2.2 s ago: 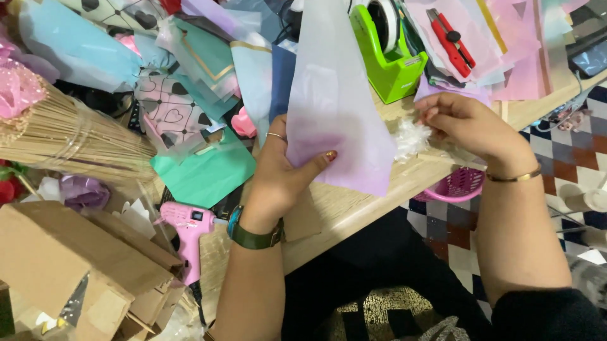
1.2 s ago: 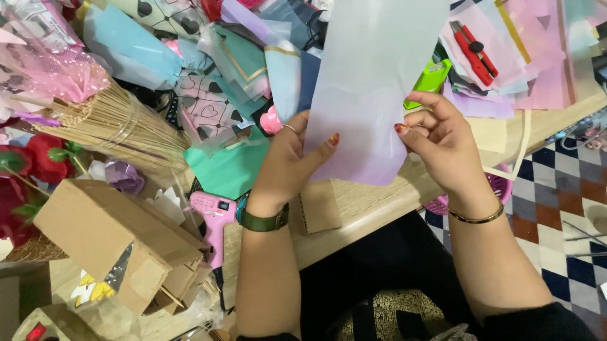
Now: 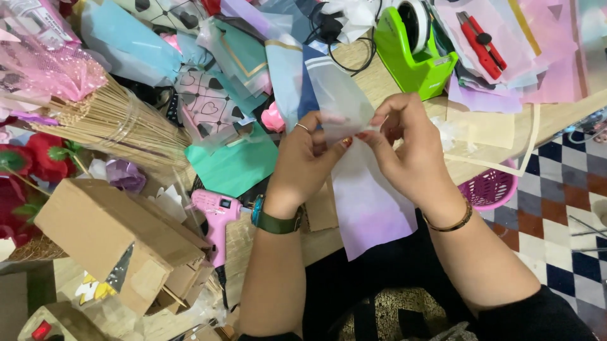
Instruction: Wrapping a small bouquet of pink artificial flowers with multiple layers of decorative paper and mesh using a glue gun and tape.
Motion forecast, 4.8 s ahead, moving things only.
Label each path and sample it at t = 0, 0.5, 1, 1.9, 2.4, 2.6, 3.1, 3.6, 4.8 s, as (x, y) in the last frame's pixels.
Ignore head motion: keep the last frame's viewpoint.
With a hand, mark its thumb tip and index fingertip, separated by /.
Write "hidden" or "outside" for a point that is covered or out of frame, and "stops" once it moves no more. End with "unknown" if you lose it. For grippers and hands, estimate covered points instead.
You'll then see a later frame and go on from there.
translucent lilac gradient wrapping sheet: (360, 156) (359, 166) (365, 184) (363, 172) (369, 188) (370, 164) (372, 160) (354, 189) (419, 108)
left hand: (346, 142)/(343, 122) (343, 149)/(351, 136) (350, 146)/(357, 138) (343, 153)/(343, 155) (361, 151)/(365, 142) (357, 151)/(361, 146) (357, 141)/(358, 146) (351, 143)/(335, 133) (308, 109)/(305, 117)
right hand: (361, 125)/(381, 116) (347, 127)/(347, 120) (357, 130)/(352, 131) (358, 138)/(359, 132) (371, 130)/(367, 133) (388, 116)/(383, 130) (398, 125)/(396, 130) (405, 129)/(405, 124) (529, 145)/(511, 134)

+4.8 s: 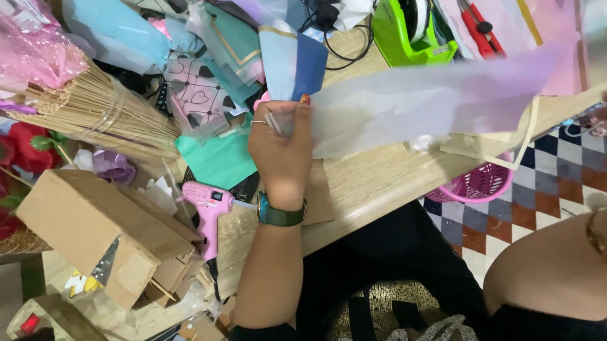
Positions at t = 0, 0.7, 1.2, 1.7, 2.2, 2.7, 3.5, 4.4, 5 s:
translucent lilac gradient wrapping sheet: (417, 102) (383, 132) (402, 94) (411, 99) (407, 108) (389, 119) (323, 58) (350, 99) (350, 96)
left hand: (302, 103)/(299, 111) (336, 124)/(327, 119) (346, 134)/(334, 121) (346, 135)/(337, 122) (354, 141)/(349, 122) (336, 131)/(330, 110) (289, 110)/(269, 101) (308, 108)/(288, 95) (305, 122)/(288, 111)
right hand: (529, 142)/(510, 129) (350, 126)/(360, 102) (355, 120)/(359, 113) (365, 118)/(362, 120) (378, 113)/(375, 121) (437, 99)/(428, 104) (441, 109)/(444, 105) (453, 135)/(459, 105) (393, 124)/(396, 98)

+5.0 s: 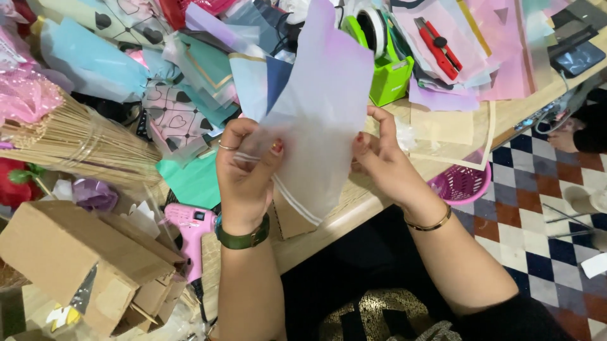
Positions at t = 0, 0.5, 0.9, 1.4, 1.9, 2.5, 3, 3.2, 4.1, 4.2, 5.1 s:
translucent lilac gradient wrapping sheet: (318, 114) (316, 129) (358, 117) (421, 77) (404, 136) (370, 232) (352, 255) (339, 272) (334, 274) (340, 272) (340, 264)
left hand: (275, 140)/(259, 132) (280, 130)/(282, 134) (325, 136)/(306, 134) (380, 98)/(385, 88) (412, 131)/(428, 33) (338, 227)/(295, 258) (342, 290)/(342, 282) (337, 295)/(336, 269) (332, 286)/(333, 285) (334, 292)/(339, 287) (339, 288)/(343, 278)
right hand: (361, 137)/(363, 113) (354, 134)/(349, 110) (408, 111)/(400, 107) (470, 107)/(467, 89) (436, 128)/(424, 137) (430, 166)/(435, 162) (344, 282)/(337, 267) (343, 290)/(336, 277) (338, 263)/(338, 267) (349, 243)/(348, 247) (351, 239)/(352, 247)

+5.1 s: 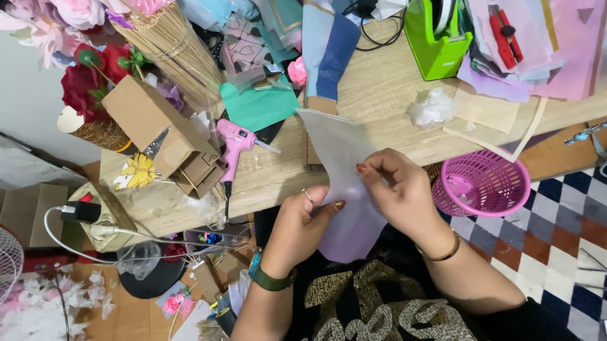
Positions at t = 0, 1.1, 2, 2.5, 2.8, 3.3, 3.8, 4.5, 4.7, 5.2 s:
translucent lilac gradient wrapping sheet: (349, 185) (358, 166) (346, 162) (430, 88) outside (498, 33) (528, 19) (508, 54) stops
red utility knife: (506, 36) (506, 36) (506, 36) (506, 36) (524, 35) (555, 33) (505, 46) (490, 34) stops
left hand: (342, 203)/(348, 197) (308, 191)/(316, 209) (318, 171)/(319, 169) (401, 110)/(382, 63) outside (462, 37)/(471, 31) (486, 8)/outside (294, 99)/(288, 88) (308, 97)/(303, 86) (301, 91)/(289, 65)
right hand: (364, 166)/(363, 175) (389, 162)/(431, 111) (386, 168)/(413, 120) (556, 60)/(583, 50) (553, 24)/(563, 33) (557, 30)/(543, 50) (506, 67)/(511, 62) (333, 70)/(335, 69) (323, 91)/(336, 74) (332, 98)/(338, 67)

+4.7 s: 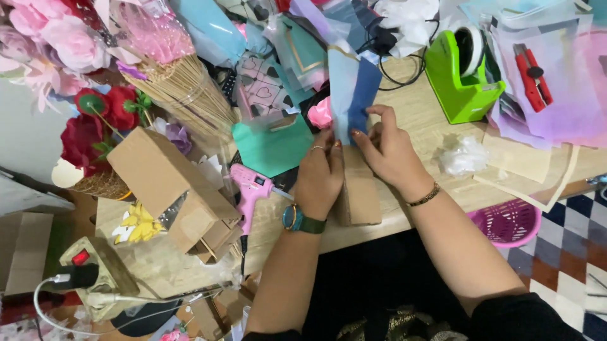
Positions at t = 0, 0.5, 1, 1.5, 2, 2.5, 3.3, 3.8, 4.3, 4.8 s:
pink flower bouquet with cardboard base and blue paper: (353, 137) (356, 140) (339, 145) (353, 150) (353, 147) (356, 143) (368, 146) (362, 153) (365, 150) (370, 155)
left hand: (341, 141)/(333, 127) (342, 141)/(330, 113) (304, 132)/(299, 135) (338, 134)/(328, 136) (315, 133)/(300, 133) (313, 133)/(297, 132) (348, 143)/(357, 142) (344, 136)/(342, 130) (303, 127)/(299, 125) (299, 128)/(296, 124)
right hand: (356, 133)/(369, 114) (366, 141)/(371, 107) (381, 140)/(385, 102) (357, 153)/(357, 115) (364, 152)/(357, 114) (377, 146)/(366, 113) (369, 134)/(370, 113) (363, 145)/(352, 117) (371, 140)/(351, 126) (362, 149)/(374, 130)

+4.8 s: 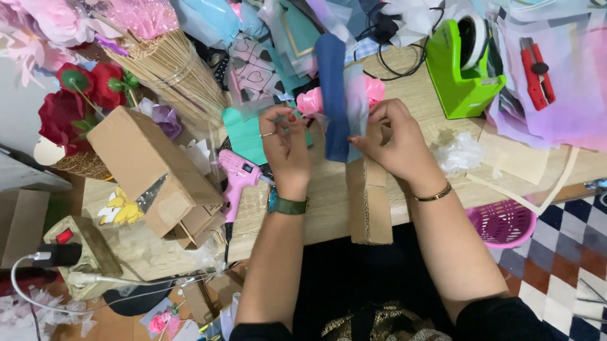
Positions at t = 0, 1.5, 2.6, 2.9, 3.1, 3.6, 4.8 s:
pink flower bouquet with cardboard base and blue paper: (362, 147) (391, 138) (382, 132) (369, 140) (367, 139) (367, 140) (362, 145)
left hand: (289, 115)/(287, 111) (349, 132)/(346, 132) (301, 114)/(309, 122) (360, 129)/(323, 96) (376, 132)/(349, 99) (368, 134)/(360, 116) (350, 113)/(349, 116)
right hand: (354, 140)/(368, 122) (411, 118)/(407, 114) (404, 125)/(401, 120) (387, 130)/(381, 125) (379, 116)/(372, 113) (376, 123)/(370, 107) (374, 126)/(363, 120)

